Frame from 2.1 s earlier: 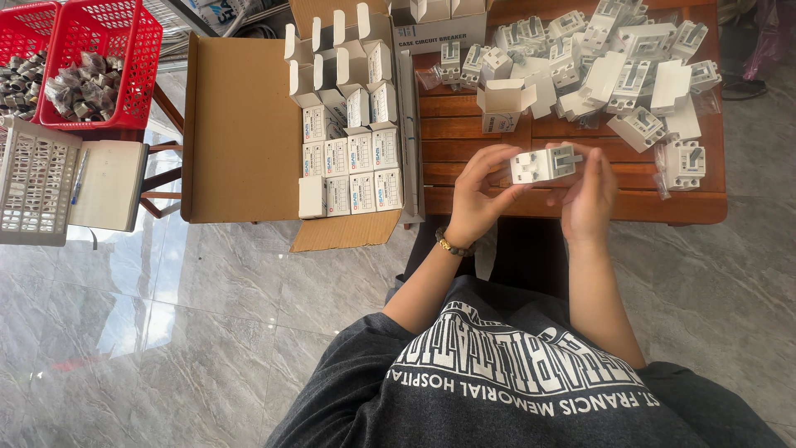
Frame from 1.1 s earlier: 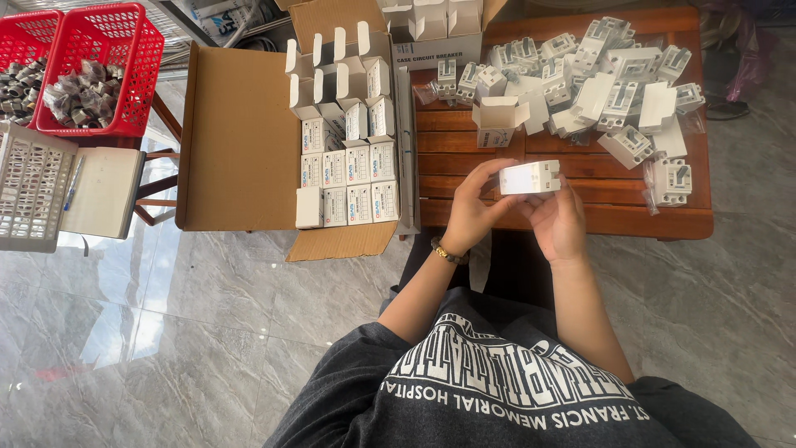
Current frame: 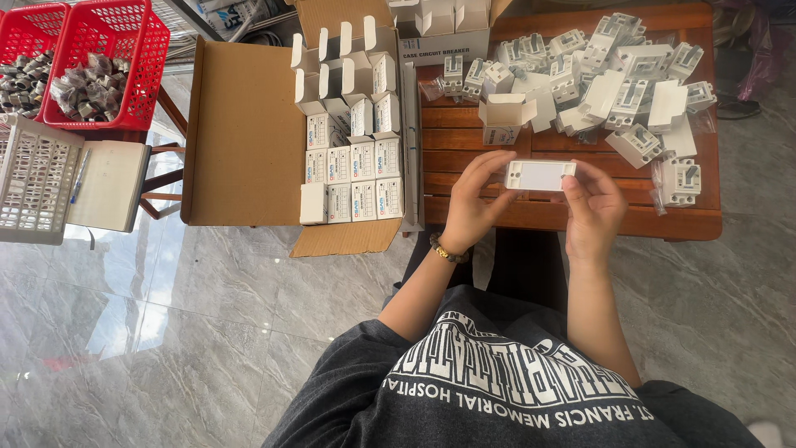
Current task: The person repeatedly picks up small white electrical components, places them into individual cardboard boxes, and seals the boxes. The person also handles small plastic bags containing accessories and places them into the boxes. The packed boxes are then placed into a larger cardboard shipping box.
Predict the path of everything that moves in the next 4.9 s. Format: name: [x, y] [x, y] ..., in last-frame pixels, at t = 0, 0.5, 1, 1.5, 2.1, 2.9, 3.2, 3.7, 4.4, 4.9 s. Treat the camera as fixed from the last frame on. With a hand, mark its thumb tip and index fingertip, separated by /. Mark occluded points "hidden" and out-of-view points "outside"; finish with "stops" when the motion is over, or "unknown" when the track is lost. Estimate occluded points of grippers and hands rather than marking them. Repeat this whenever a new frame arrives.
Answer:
white circuit breaker: [541, 175] [530, 176] [541, 178] [531, 175] [487, 158] [511, 154] [510, 152] [515, 142] [519, 157] [518, 158]
small white cardboard box: [504, 119] [504, 119] [504, 119] [504, 119] [500, 116] [520, 159] stops
left hand: [520, 188]/[511, 155] [531, 195]/[512, 146] [530, 198]/[520, 162] [520, 195]/[510, 159] [486, 175]/[465, 152] [506, 172]/[489, 146] [506, 166]/[488, 139] [507, 153]/[508, 129] [501, 164]/[518, 149] [509, 169]/[515, 155]
right hand: [566, 177]/[576, 161] [562, 176]/[551, 169] [542, 182]/[535, 188] [523, 178]/[521, 178] [520, 114]/[520, 108] [532, 159]/[539, 152] [528, 158]/[524, 134] [532, 152]/[525, 129] [525, 156]/[523, 141] [530, 156]/[527, 145]

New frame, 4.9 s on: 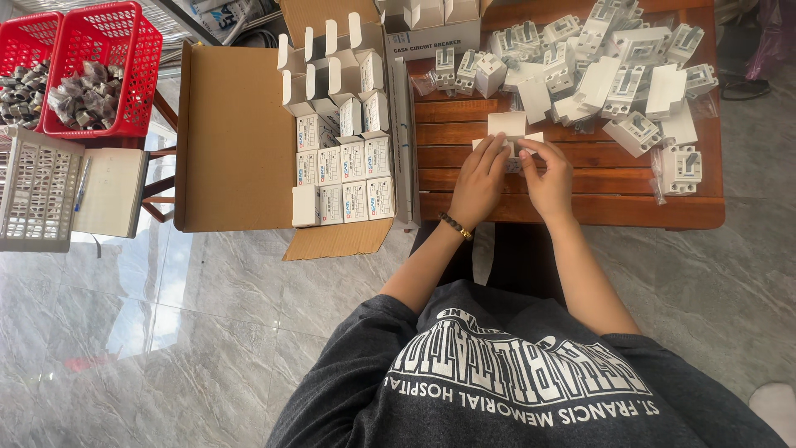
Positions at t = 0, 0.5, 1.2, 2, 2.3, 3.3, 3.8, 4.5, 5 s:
small clear plastic bag of screws: hidden hidden [582, 130] [543, 177] [524, 167] [519, 197] [522, 187] [518, 184] [510, 170]
left hand: [503, 163]/[509, 148] [491, 196]/[498, 178] [492, 221]/[501, 216] [530, 184]/[530, 172] [514, 169]/[512, 167] [529, 181]/[531, 174] [515, 177]/[508, 163] [513, 170]/[517, 168] [503, 168]/[503, 160]
right hand: [523, 148]/[520, 138] [581, 150]/[585, 141] [584, 137]/[586, 140] [563, 166]/[555, 168] [533, 185]/[535, 170] [528, 188]/[555, 144] [528, 178]/[533, 173] [519, 181]/[521, 178] [542, 174]/[536, 177]

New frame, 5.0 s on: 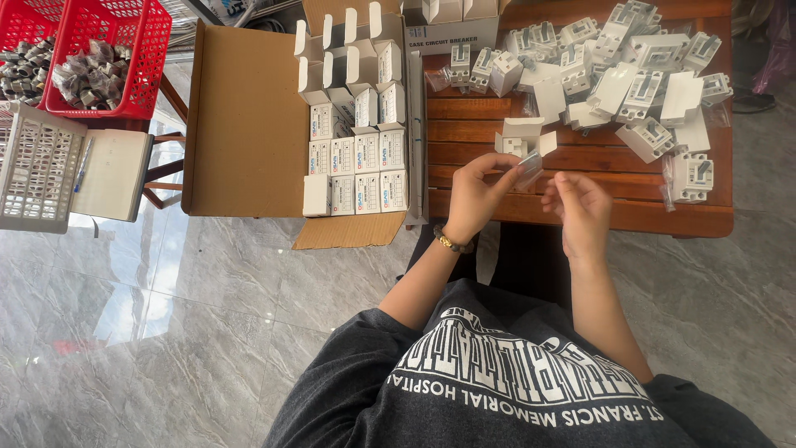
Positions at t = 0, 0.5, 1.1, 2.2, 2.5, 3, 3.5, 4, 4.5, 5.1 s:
small clear plastic bag of screws: [529, 169] [539, 176] [524, 185] [533, 186] [524, 175] [528, 184] [531, 191] [531, 176] hidden hidden
left hand: [522, 166]/[521, 158] [522, 196]/[538, 194] [522, 169]/[519, 164] [523, 193]/[527, 190] [517, 180]/[517, 172] [521, 184]/[526, 177] [525, 193]/[534, 187] [524, 168]/[528, 161] [528, 140]/[536, 136] [530, 141]/[534, 132]
right hand: [560, 175]/[552, 178] [549, 181]/[538, 176] [539, 189]/[526, 181] [550, 182]/[536, 171] [532, 188]/[528, 172] [528, 184]/[534, 181] [536, 188]/[534, 178] [533, 182]/[539, 171] [546, 149]/[556, 140] [546, 150]/[553, 142]

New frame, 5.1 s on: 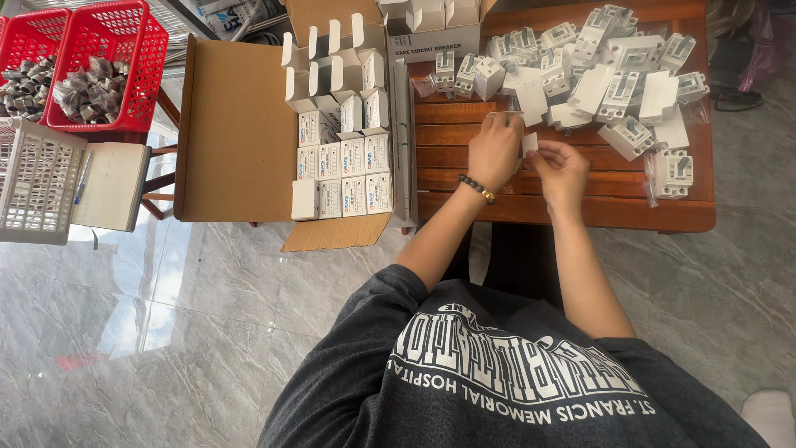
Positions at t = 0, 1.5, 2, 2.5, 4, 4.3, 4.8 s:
small white cardboard box: [515, 148] [507, 152] [505, 154] [501, 153] [503, 159] [491, 211] [280, 88]
left hand: [512, 142]/[515, 134] [494, 160]/[502, 138] [493, 160]/[504, 146] [491, 159]/[502, 147] [499, 173]/[502, 166] [491, 228]/[495, 181] [290, 112]/[247, 75]
right hand: [530, 151]/[536, 143] [527, 150]/[522, 132] [518, 154]/[516, 140] [516, 152]/[514, 144] [515, 161]/[530, 138] [540, 169]/[523, 155] [381, 239]/[372, 199]

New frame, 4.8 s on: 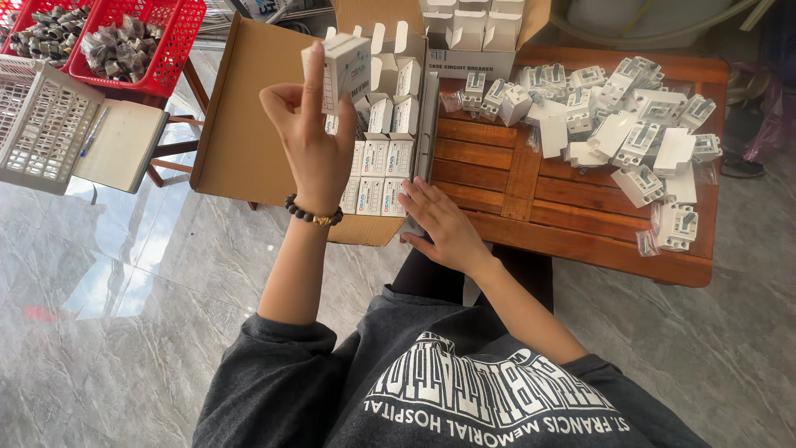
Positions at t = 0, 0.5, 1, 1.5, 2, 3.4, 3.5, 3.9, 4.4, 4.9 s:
small white cardboard box: [341, 72] [351, 118] [355, 104] [357, 109] [355, 118] [351, 126] stops
small white cardboard box: [379, 117] [379, 117] [379, 117] [379, 117] [379, 117] [539, 200] [532, 206] [522, 204] [521, 161] [519, 154]
left hand: [342, 97]/[315, 54] [352, 131]/[344, 101] [355, 107]/[343, 92] [359, 111]/[350, 110] [387, 122]/[352, 136] [523, 184]/[521, 180] [522, 190]/[520, 185] [511, 222]/[499, 190] [519, 178]/[500, 153] [525, 186]/[497, 148]
right hand: [399, 237]/[400, 196] [408, 224]/[398, 199] [410, 226]/[397, 201] [409, 225]/[396, 200] [407, 226]/[393, 202] [522, 212]/[547, 186] [522, 215]/[542, 198] [519, 222]/[532, 208] [510, 203]/[537, 170] [583, 179]/[616, 163]

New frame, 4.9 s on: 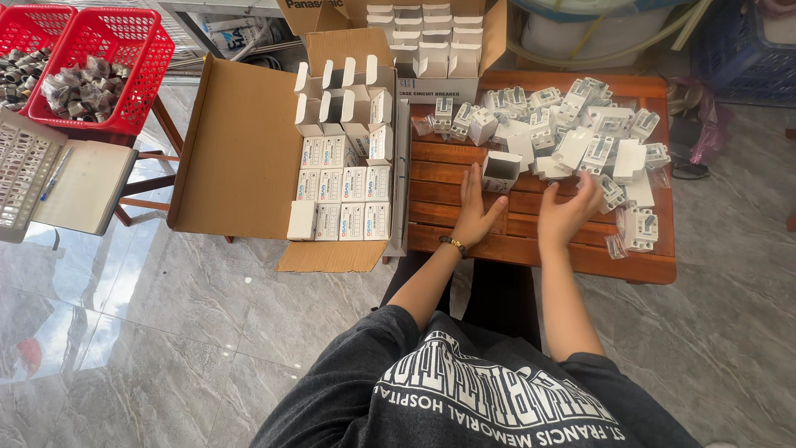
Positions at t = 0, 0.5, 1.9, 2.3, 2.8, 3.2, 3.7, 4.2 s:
white circuit breaker: [598, 152] [596, 156] [504, 204] [507, 203] [507, 211] stops
left hand: [505, 197]/[476, 163] [495, 207]/[464, 172] [482, 215]/[490, 183] [506, 229]/[491, 201] [506, 234]/[490, 213] [507, 224]/[498, 182] [512, 206]/[505, 185] [509, 208]/[503, 189]
right hand: [557, 187]/[585, 170] [576, 177]/[608, 163] [519, 217]/[536, 173] [530, 201]/[526, 176] [528, 198]/[512, 178] [524, 200]/[506, 180] [528, 200]/[513, 179] [529, 201]/[516, 184]

